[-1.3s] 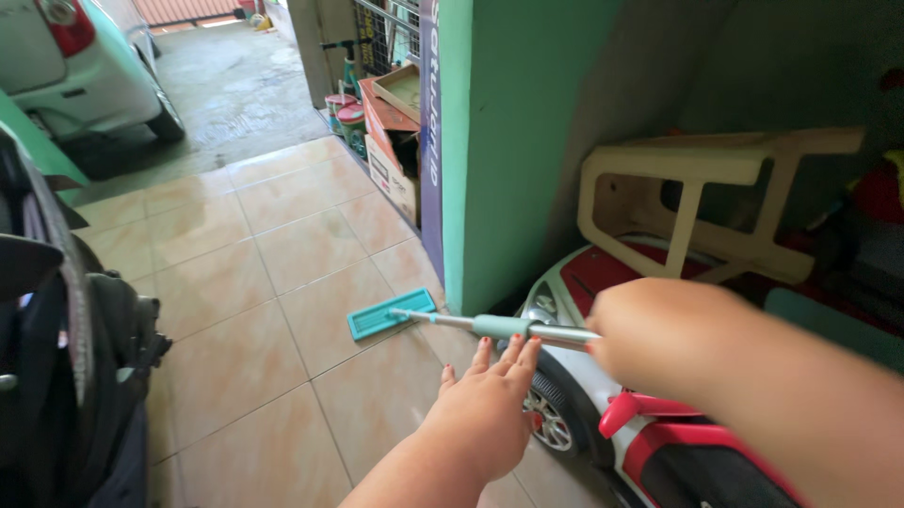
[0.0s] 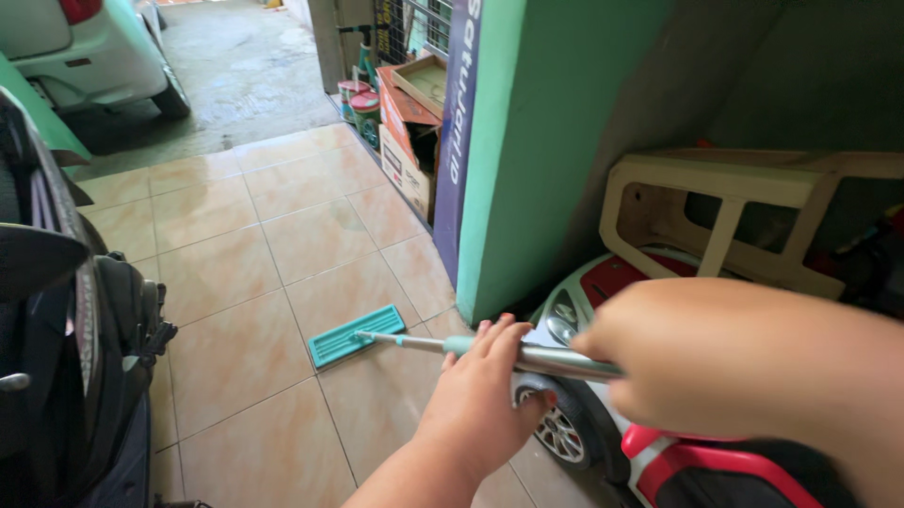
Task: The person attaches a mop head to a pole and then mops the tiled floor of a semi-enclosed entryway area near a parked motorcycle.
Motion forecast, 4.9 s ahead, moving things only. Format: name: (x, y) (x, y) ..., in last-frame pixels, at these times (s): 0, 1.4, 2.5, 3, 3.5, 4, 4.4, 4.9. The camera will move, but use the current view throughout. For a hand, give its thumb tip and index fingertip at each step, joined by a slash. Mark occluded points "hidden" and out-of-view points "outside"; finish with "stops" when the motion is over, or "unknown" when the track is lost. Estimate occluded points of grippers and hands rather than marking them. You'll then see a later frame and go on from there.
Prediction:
teal flat mop with metal pole: (400, 340) (301, 365) (260, 397) (283, 408) outside outside outside outside
left hand: (551, 407)/(527, 331) (432, 409)/(402, 330) (419, 440)/(380, 356) (430, 503)/(401, 404) outside outside outside outside
right hand: (623, 400)/(580, 369) (481, 382)/(470, 380) (475, 419)/(461, 415) (492, 481)/(472, 464) outside outside outside outside

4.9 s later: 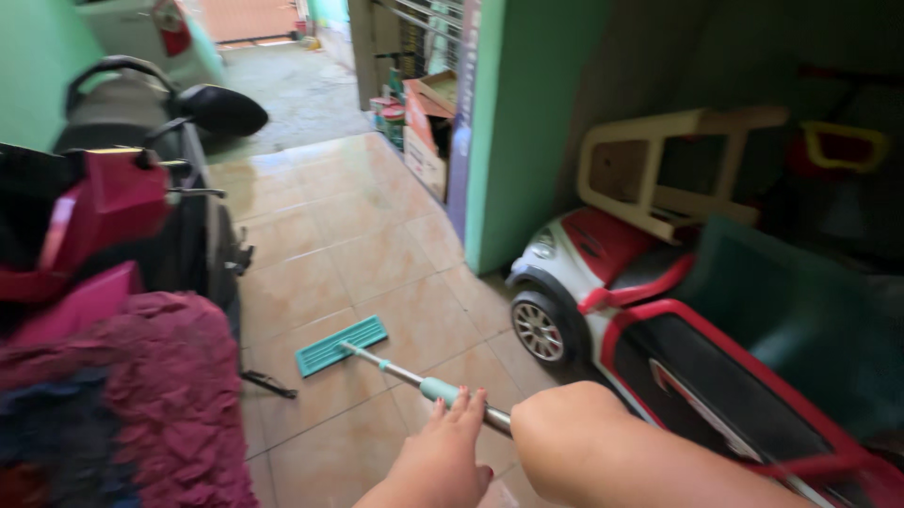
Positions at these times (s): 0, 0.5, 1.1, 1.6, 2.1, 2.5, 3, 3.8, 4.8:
teal flat mop with metal pole: (384, 364) (414, 447) (529, 483) outside outside outside outside outside outside
left hand: (485, 487)/(479, 395) (563, 483)/(560, 402) outside/(630, 490) outside outside outside outside outside outside
right hand: (553, 460)/(548, 455) outside/(680, 495) outside outside outside outside outside outside outside

